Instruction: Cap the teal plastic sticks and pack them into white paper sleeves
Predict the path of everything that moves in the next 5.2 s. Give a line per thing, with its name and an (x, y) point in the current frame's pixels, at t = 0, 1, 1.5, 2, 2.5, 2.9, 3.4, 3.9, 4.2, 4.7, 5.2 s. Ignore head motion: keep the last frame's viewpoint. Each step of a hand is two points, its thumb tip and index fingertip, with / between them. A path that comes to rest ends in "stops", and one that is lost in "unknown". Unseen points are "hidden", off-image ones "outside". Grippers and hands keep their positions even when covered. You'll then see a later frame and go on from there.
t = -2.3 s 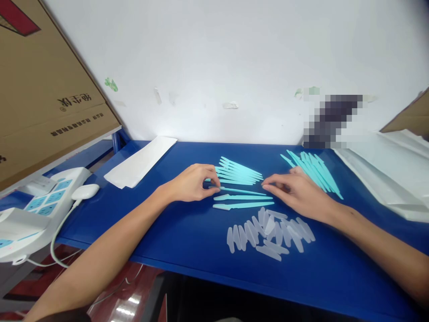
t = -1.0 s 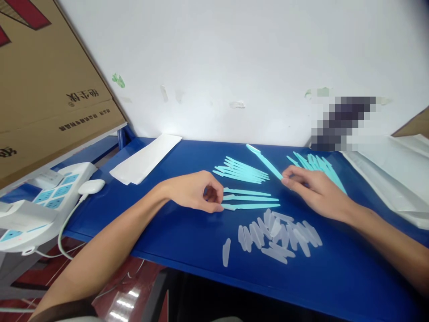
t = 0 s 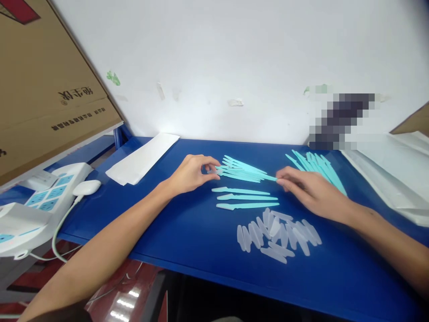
teal plastic stick: (248, 174) (243, 182) (241, 189) stops
teal plastic stick: hidden hidden hidden (238, 180) (240, 183) (246, 179) (253, 168) (246, 171) (246, 172) (244, 174) (242, 176)
translucent plastic cap: (220, 168) (221, 179) hidden hidden hidden hidden hidden hidden hidden hidden hidden
translucent plastic cap: hidden hidden hidden (237, 237) (213, 169) (217, 167) (219, 166) (217, 173) (217, 172) (215, 170) (219, 170)
left hand: (221, 177)/(219, 171) (239, 186)/(231, 181) (237, 199)/(222, 204) (240, 246)/(233, 237) (213, 170)/(214, 170) (216, 169)/(218, 167) (217, 161)/(220, 168) (218, 159)/(219, 167) (219, 159)/(220, 167) (214, 156)/(216, 162) (222, 158)/(214, 170)

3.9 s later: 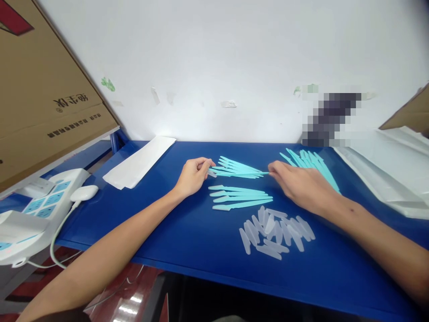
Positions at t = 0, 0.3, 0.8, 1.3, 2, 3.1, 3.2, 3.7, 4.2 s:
teal plastic stick: (241, 171) (241, 172) (239, 174) (236, 176) (233, 184) stops
teal plastic stick: hidden hidden hidden hidden hidden (250, 162) (245, 166) (245, 167) (245, 171)
translucent plastic cap: hidden hidden hidden hidden hidden (214, 161) (216, 163) (217, 166) (221, 169)
left hand: (213, 160)/(215, 168) (214, 160)/(216, 168) (209, 158)/(212, 163) (217, 159)/(210, 171) (217, 175)/(214, 177) (212, 163)/(211, 163) (212, 165)/(212, 163) (213, 167)/(215, 166) (218, 171)/(218, 170)
right hand: (271, 175)/(275, 179) (270, 175)/(275, 180) (269, 176)/(274, 181) (262, 180)/(268, 184) (261, 177)/(260, 177) (275, 170)/(277, 175) (273, 173)/(275, 177) stops

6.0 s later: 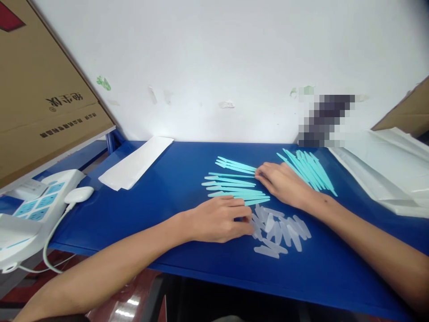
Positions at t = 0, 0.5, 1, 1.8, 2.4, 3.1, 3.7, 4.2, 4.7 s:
teal plastic stick: (232, 176) (246, 167) (246, 163) (233, 177) hidden hidden hidden hidden hidden
teal plastic stick: hidden hidden hidden hidden (238, 174) (245, 167) (234, 177) hidden hidden
teal plastic stick: hidden hidden hidden hidden hidden hidden hidden (243, 173) (254, 160)
translucent plastic cap: hidden hidden hidden hidden (257, 236) (220, 166) hidden hidden hidden
translucent plastic cap: hidden hidden hidden hidden hidden hidden hidden (255, 232) (216, 162)
left hand: (250, 229)/(251, 231) (211, 160)/(214, 160) (213, 164)/(216, 157) (221, 180)/(227, 175) (254, 234)/(250, 227) (217, 169)/(218, 169) (221, 185)/(224, 176) (253, 229)/(254, 225) (210, 165)/(213, 165)
right hand: (256, 176)/(259, 181) (276, 171)/(277, 174) (278, 166)/(279, 169) (263, 175)/(261, 171) (260, 174)/(263, 179) (275, 170)/(273, 171) (261, 172)/(255, 171) (265, 174)/(267, 180) (279, 166)/(282, 169)

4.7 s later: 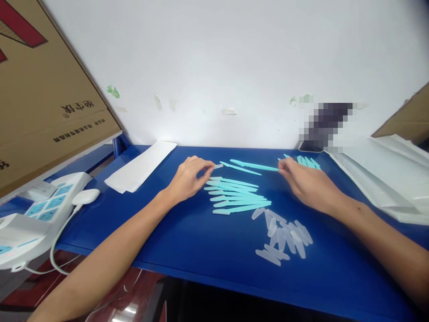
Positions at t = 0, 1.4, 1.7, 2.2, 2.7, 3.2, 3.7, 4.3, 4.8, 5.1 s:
teal plastic stick: (255, 165) (235, 181) hidden hidden hidden hidden hidden hidden hidden hidden
teal plastic stick: (241, 169) (245, 171) (251, 167) (246, 169) (243, 174) (240, 179) hidden hidden hidden hidden
translucent plastic cap: (257, 213) (256, 225) (252, 228) (217, 169) (216, 169) (220, 175) hidden hidden hidden hidden
bunch of capped teal sticks: (237, 197) (237, 197) (237, 197) (237, 197) (237, 197) (237, 197) (234, 197) (216, 186) (214, 185) (214, 180)
left hand: (213, 170)/(215, 169) (250, 224)/(258, 222) (247, 224)/(254, 225) (214, 168)/(216, 169) (213, 167)/(214, 168) (218, 173)/(220, 175) (193, 158)/(192, 152) (164, 160)/(151, 149) (187, 154)/(187, 148) (202, 153)/(215, 160)
right hand: (279, 171)/(282, 174) (268, 176)/(268, 180) (267, 179)/(271, 184) (276, 181)/(280, 186) (274, 183)/(276, 187) (267, 184)/(269, 190) (245, 202)/(242, 177) (228, 198)/(227, 187) (227, 188)/(222, 181) (231, 182)/(223, 176)

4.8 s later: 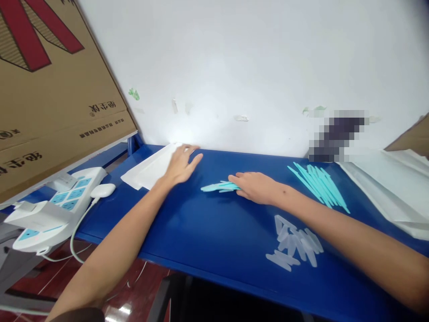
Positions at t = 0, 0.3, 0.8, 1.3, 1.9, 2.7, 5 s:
bunch of capped teal sticks: (227, 187) (228, 183) (245, 171) (280, 156) (290, 151) (260, 168) hidden
white paper sleeve: (158, 167) (158, 167) (158, 167) (165, 163) (187, 148) (211, 164) (371, 171)
left hand: (201, 156)/(200, 150) (216, 156)/(227, 163) (246, 139)/(257, 148) (187, 160)/(176, 147) (187, 134)/(191, 135) (198, 152)/(216, 155) (286, 166)/(289, 164)
right hand: (238, 191)/(232, 184) (242, 186)/(234, 179) (239, 178)/(238, 174) (261, 153)/(262, 160) (267, 151)/(275, 164) (254, 172)/(261, 180) (361, 175)/(363, 154)

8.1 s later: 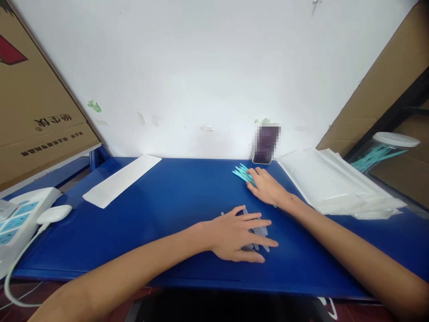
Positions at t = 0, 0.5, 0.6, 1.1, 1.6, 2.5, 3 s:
bunch of uncapped teal sticks: (249, 177) (242, 181) (240, 182) stops
pile of translucent caps: (251, 233) (227, 216) (225, 218) (220, 216) stops
left hand: (266, 264)/(278, 246) (234, 228)/(244, 223) (233, 222)/(242, 217) (206, 180)/(207, 189) (215, 193)/(221, 185) (216, 189)/(220, 187) (209, 194)/(219, 190)
right hand: (248, 181)/(247, 176) (248, 180)/(248, 175) (251, 182)/(249, 180) (247, 190)/(247, 192) (241, 188)/(245, 184) (242, 186)/(241, 188) (238, 189)/(239, 193)

